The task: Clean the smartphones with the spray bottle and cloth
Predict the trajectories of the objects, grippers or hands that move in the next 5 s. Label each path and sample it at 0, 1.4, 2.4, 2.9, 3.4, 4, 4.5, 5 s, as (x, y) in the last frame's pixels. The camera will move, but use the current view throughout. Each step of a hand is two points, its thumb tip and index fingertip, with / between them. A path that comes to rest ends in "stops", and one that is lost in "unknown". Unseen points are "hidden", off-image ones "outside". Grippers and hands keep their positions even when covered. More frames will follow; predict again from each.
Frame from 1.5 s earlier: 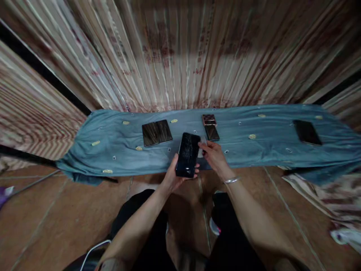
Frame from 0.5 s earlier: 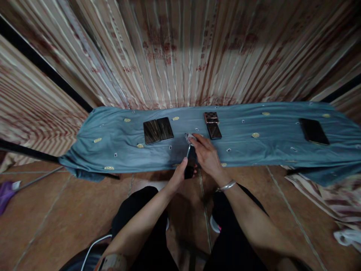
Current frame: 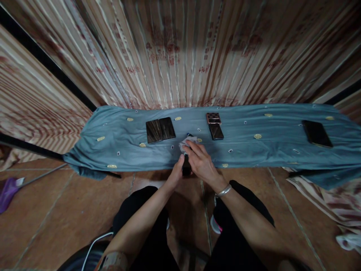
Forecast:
black smartphone with cracked screen: (187, 161) (177, 147) (180, 151) (185, 157) (187, 163) (191, 163) (191, 158) (187, 152)
small white wiping cloth: (186, 143) (176, 158) (184, 156) (185, 151) (185, 147) (192, 142) (199, 148) (195, 151)
left hand: (183, 152)/(194, 159) (170, 150)/(184, 155) (173, 151)/(185, 153) (179, 154)/(191, 154) (183, 155)/(194, 162) (190, 159)/(196, 166) (188, 158)/(196, 164) (182, 150)/(190, 153)
right hand: (190, 155)/(181, 146) (177, 169)/(170, 163) (188, 160)/(181, 157) (189, 156)/(183, 149) (190, 155)/(181, 146) (197, 146)/(190, 137) (198, 143)/(195, 141) (193, 148)/(193, 148)

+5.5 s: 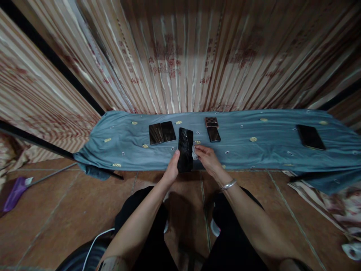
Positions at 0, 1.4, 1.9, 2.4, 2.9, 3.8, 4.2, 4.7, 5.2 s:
black smartphone with cracked screen: (185, 149) (163, 152) (168, 153) (173, 152) (180, 160) (188, 172) (188, 169) (186, 166) (183, 163)
small white wiping cloth: (195, 153) (183, 170) (180, 165) (172, 167) (179, 157) (190, 141) (192, 145) (196, 149) (193, 153)
left hand: (179, 148)/(187, 150) (147, 142)/(163, 137) (155, 146)/(172, 142) (159, 148)/(180, 145) (168, 148)/(187, 146) (185, 155)/(188, 148) (188, 154)/(191, 148) (183, 151)/(189, 154) (176, 148)/(187, 147)
right hand: (190, 150)/(190, 149) (182, 165)/(179, 165) (183, 168)/(174, 164) (176, 174)/(166, 166) (182, 166)/(172, 156) (187, 156)/(180, 145) (193, 151)/(186, 142) (195, 148)/(191, 147) (189, 151)/(189, 155)

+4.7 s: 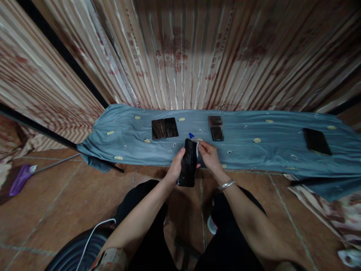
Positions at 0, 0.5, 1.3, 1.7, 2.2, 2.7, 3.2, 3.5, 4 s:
black smartphone with cracked screen: (188, 163) (184, 159) (179, 154) (174, 151) (171, 150) (176, 151) (179, 150) (186, 163) (189, 163)
small white wiping cloth: (198, 147) (195, 150) (191, 159) (187, 170) (185, 162) (175, 165) (178, 165) (184, 154) (190, 143)
left hand: (185, 147)/(191, 151) (178, 144)/(189, 144) (171, 141)/(183, 142) (163, 138)/(178, 137) (160, 140)/(174, 136) (166, 143)/(181, 142) (170, 144)/(184, 148) (179, 146)/(191, 146) (183, 149)/(194, 143)
right hand: (197, 145)/(193, 144) (191, 148)/(191, 152) (186, 154)/(188, 161) (184, 163)/(185, 171) (188, 166)/(178, 161) (179, 175)/(168, 169) (181, 165)/(172, 159) (186, 155)/(178, 148) (192, 147)/(186, 139)

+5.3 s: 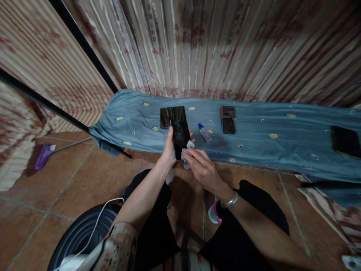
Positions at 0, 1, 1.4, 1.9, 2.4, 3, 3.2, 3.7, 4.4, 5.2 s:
black smartphone with cracked screen: (181, 140) (195, 151) (197, 155) (193, 153) (190, 148) (196, 156) (193, 156) (191, 146) (186, 140) (184, 140)
small white wiping cloth: (187, 154) (205, 139) (203, 137) (196, 141) (192, 147) (199, 140) (195, 144) (189, 149) (185, 155) (196, 157)
left hand: (171, 128)/(188, 128) (190, 137)/(206, 138) (194, 140)/(207, 140) (187, 136)/(200, 134) (181, 134)/(199, 133) (192, 139)/(204, 137) (188, 137)/(201, 135) (182, 134)/(200, 134) (177, 130)/(192, 129) (174, 128)/(190, 129)
right hand: (191, 162)/(180, 154) (208, 141)/(201, 134) (206, 139)/(199, 131) (199, 143)/(191, 135) (192, 155)/(183, 146) (202, 142)/(195, 134) (197, 147)/(188, 138) (191, 158)/(181, 149) (188, 165)/(177, 157) (198, 159)/(189, 155)

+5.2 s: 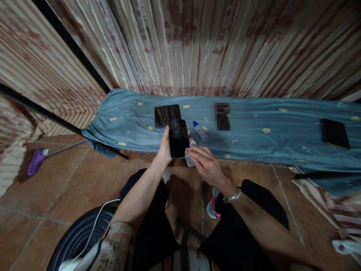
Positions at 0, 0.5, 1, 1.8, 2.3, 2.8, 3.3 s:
black smartphone with cracked screen: (179, 139) (182, 141) (189, 148) (190, 154) (187, 146) (180, 142) (178, 137)
small white wiping cloth: (190, 155) (191, 147) (200, 135) (197, 135) (196, 134) (190, 148) (190, 154)
left hand: (168, 127)/(184, 127) (174, 130)/(189, 129) (183, 134)/(197, 136) (188, 141)/(198, 143) (180, 133)/(193, 134) (170, 130)/(187, 127) (168, 125)/(183, 123)
right hand: (192, 157)/(184, 153) (193, 149)/(186, 146) (202, 134)/(197, 131) (199, 133)/(193, 132) (197, 134)/(194, 131) (191, 147)/(187, 144) (193, 154)/(187, 148)

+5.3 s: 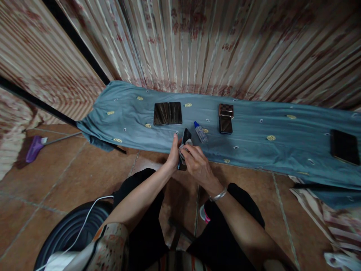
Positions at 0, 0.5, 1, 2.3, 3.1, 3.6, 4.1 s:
black smartphone with cracked screen: (184, 148) (188, 159) (186, 166) (190, 152) (178, 142) (174, 140) (175, 141)
small white wiping cloth: (184, 150) (192, 140) (197, 143) (201, 146) (187, 162) (186, 156) (180, 156)
left hand: (175, 134)/(190, 137) (190, 140)/(197, 143) (200, 149)/(201, 141) (188, 137)/(196, 143) (168, 126)/(183, 128) (161, 127)/(176, 127) (162, 128)/(177, 128)
right hand: (186, 156)/(177, 150) (194, 144)/(189, 136) (200, 139)/(196, 138) (201, 144)/(201, 150) (189, 156)/(187, 162) (190, 157)/(185, 154) (184, 160)/(176, 157)

